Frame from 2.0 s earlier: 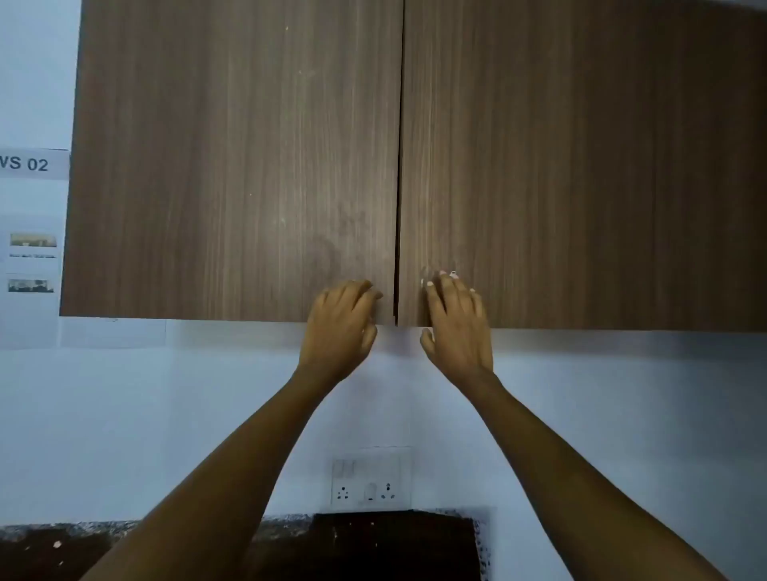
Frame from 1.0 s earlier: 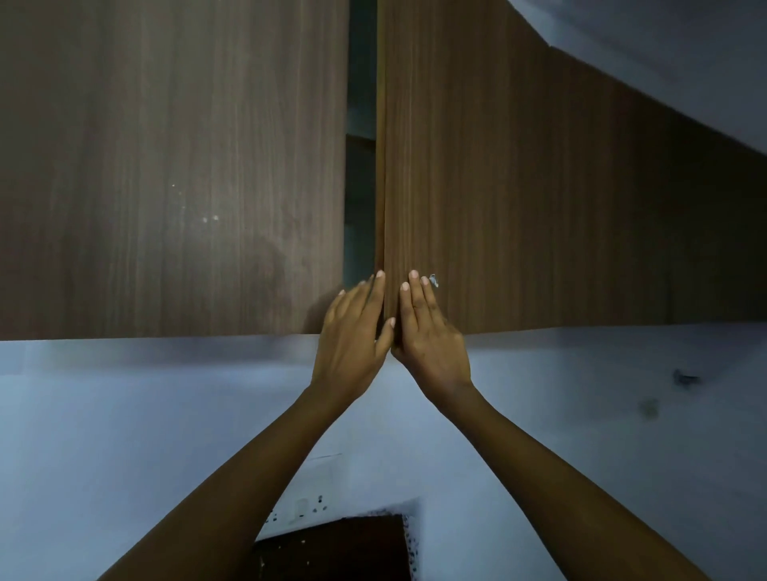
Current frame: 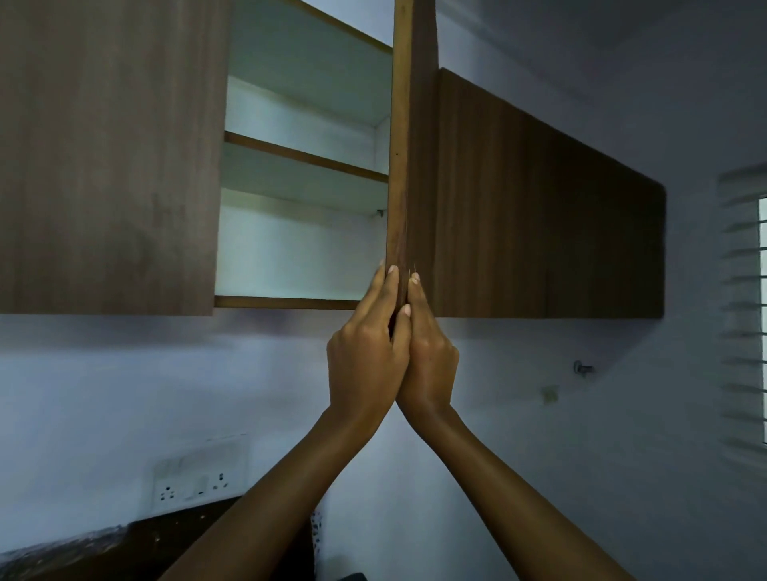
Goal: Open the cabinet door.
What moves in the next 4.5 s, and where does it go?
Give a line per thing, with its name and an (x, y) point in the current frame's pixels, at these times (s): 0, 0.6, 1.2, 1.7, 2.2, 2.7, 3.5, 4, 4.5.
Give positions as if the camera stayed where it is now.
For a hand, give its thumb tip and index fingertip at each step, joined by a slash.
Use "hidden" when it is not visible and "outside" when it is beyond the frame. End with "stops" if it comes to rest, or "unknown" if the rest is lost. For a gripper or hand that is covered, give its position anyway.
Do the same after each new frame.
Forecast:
wooden cabinet door: (413, 162) (510, 162) (548, 173) (553, 171) (495, 188) stops
wooden cabinet door: (110, 156) (110, 156) (110, 156) (110, 156) (110, 156) (110, 156) outside outside outside
left hand: (407, 308)/(392, 269) (567, 310)/(554, 269) (659, 316)/(650, 278) (663, 320)/(656, 285) (521, 350)/(520, 344) (253, 340)/(257, 336) (176, 302)/(194, 315) (158, 305)/(183, 319) (100, 308)/(138, 328)
right hand: (385, 313)/(407, 277) (548, 316)/(547, 298) (643, 328)/(633, 340) (653, 332)/(641, 338) (539, 362)/(545, 349) (301, 340)/(305, 330) (200, 277)/(213, 267) (195, 266)/(198, 257) (142, 253)/(165, 245)

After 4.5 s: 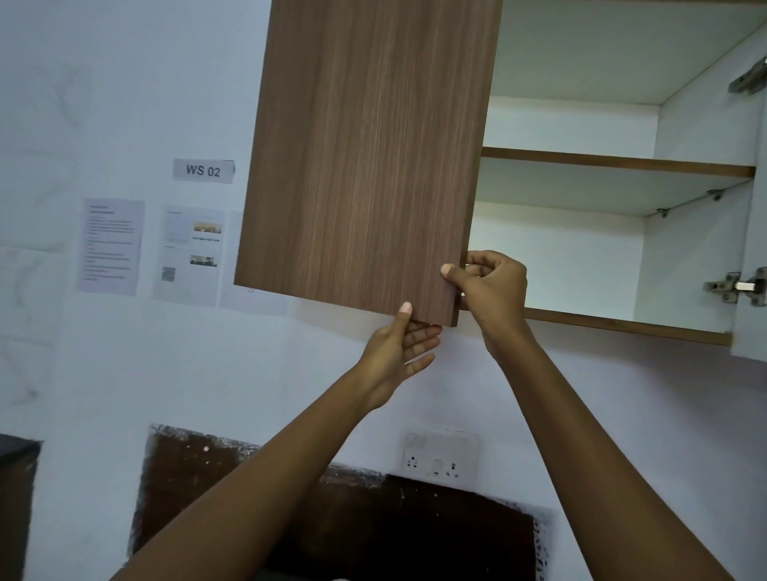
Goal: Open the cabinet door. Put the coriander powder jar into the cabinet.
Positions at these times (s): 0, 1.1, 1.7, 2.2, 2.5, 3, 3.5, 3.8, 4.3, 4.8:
wooden cabinet door: (366, 156) outside outside outside outside hidden hidden hidden hidden hidden
left hand: (411, 304)/(432, 322) (18, 264)/(70, 279) outside outside outside outside outside outside outside outside
right hand: (444, 261)/(457, 255) outside/(4, 176) outside outside outside outside outside outside outside outside

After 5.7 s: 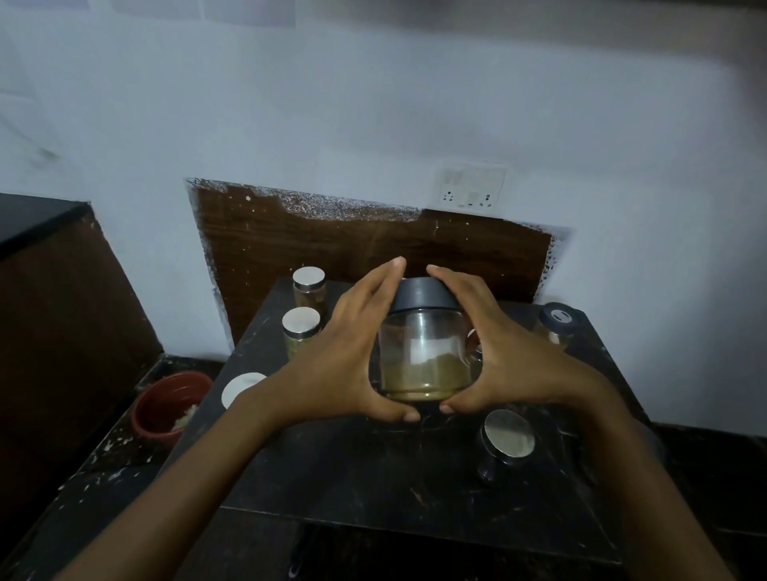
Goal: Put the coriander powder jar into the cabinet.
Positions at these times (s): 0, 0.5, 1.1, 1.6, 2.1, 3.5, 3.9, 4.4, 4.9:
coriander powder jar with grey lid: (424, 339) (422, 331) (424, 328) (422, 332) (422, 332) outside outside outside outside
left hand: (423, 419)/(407, 260) (414, 407)/(390, 256) (424, 400)/(397, 256) (424, 402)/(403, 259) (416, 403)/(394, 262) outside outside outside outside
right hand: (438, 408)/(428, 266) (448, 406)/(447, 263) (448, 406)/(450, 258) (433, 408)/(435, 260) (436, 409)/(437, 265) outside outside outside outside

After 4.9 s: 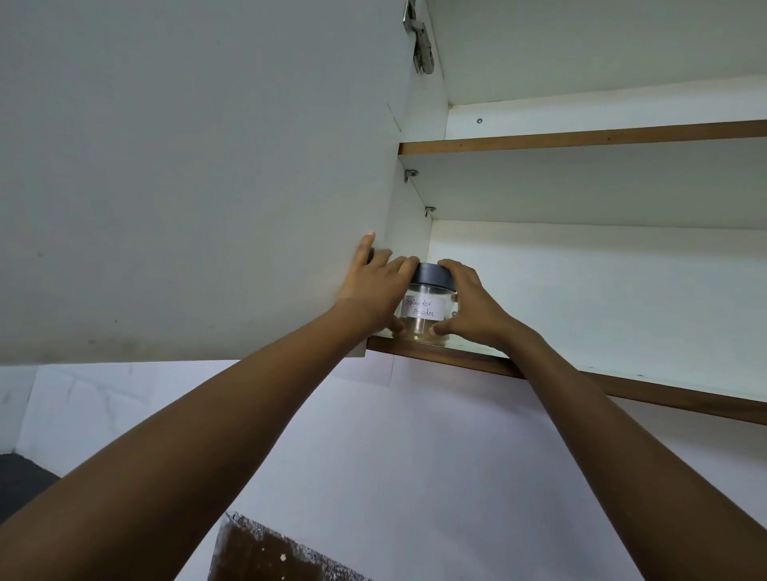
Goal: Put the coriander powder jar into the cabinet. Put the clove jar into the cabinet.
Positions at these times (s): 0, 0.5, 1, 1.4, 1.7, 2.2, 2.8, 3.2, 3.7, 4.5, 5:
left hand: (407, 327)/(414, 256) (432, 347)/(437, 269) outside unknown
right hand: (429, 332)/(435, 266) (434, 362)/(456, 283) outside unknown

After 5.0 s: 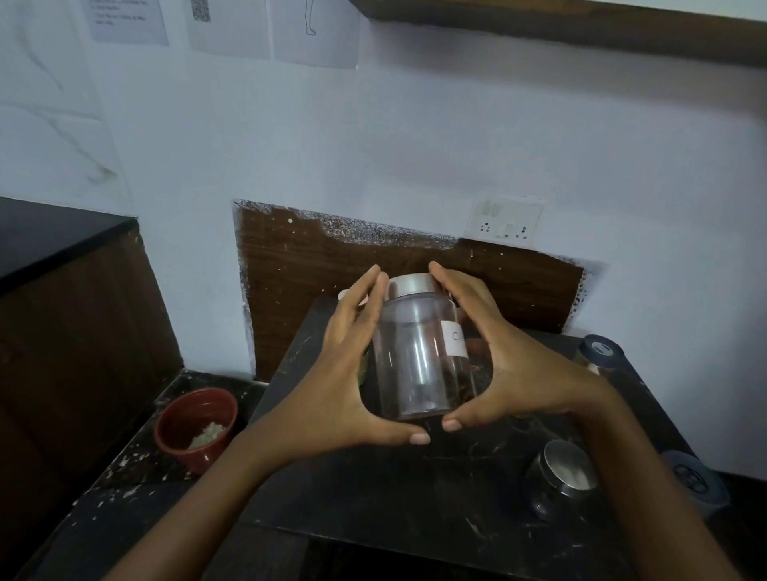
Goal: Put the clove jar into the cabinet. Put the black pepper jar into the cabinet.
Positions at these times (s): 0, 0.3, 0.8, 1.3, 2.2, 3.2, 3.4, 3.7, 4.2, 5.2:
clove jar with steel lid: (421, 346) (429, 342) (452, 327) (511, 154) outside outside outside stops
black pepper jar with steel lid: (560, 478) (560, 478) (560, 478) (560, 478) (560, 478) (560, 478) (560, 478) (560, 478) (560, 478) (564, 463)
left hand: (430, 438)/(390, 271) (426, 428)/(384, 267) (439, 406)/(421, 248) (478, 246)/(481, 93) outside outside outside (484, 22)/(485, 18) (518, 254)/(525, 252) (555, 490)/(555, 412)
right hand: (437, 430)/(426, 265) (466, 434)/(449, 254) (462, 417)/(473, 241) (504, 249)/(537, 87) outside outside outside (506, 49)/(507, 21) (526, 277)/(523, 256) (570, 479)/(580, 430)

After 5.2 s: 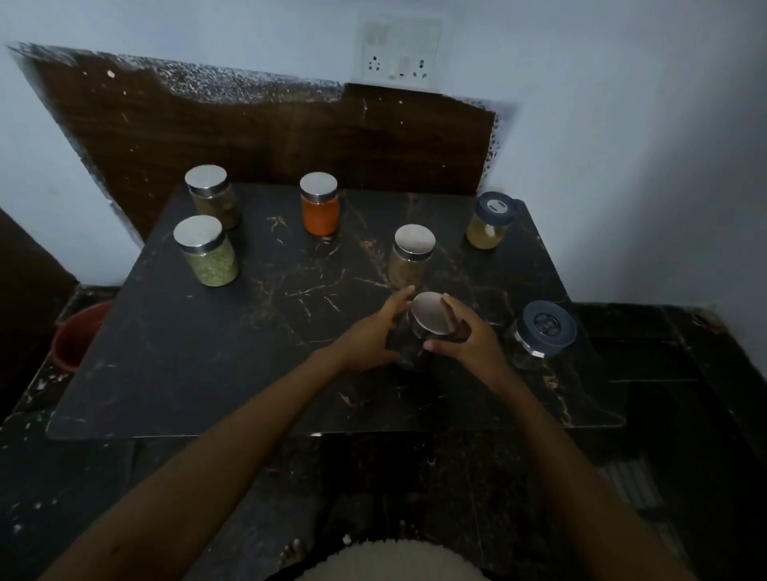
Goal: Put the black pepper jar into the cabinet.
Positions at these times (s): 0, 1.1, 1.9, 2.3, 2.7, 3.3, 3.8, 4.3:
black pepper jar with steel lid: (423, 331) (440, 247) (422, 237) (424, 232) (421, 230) (343, 204) hidden hidden
left hand: (408, 359)/(413, 283) (425, 332)/(409, 178) (423, 328)/(420, 171) (413, 330)/(400, 157) (405, 320)/(394, 172) (346, 316)/(333, 127) outside unknown
right hand: (424, 346)/(443, 296) (459, 323)/(464, 176) (435, 320)/(438, 159) (441, 324)/(437, 164) (450, 330)/(441, 160) (404, 318)/(401, 115) outside unknown

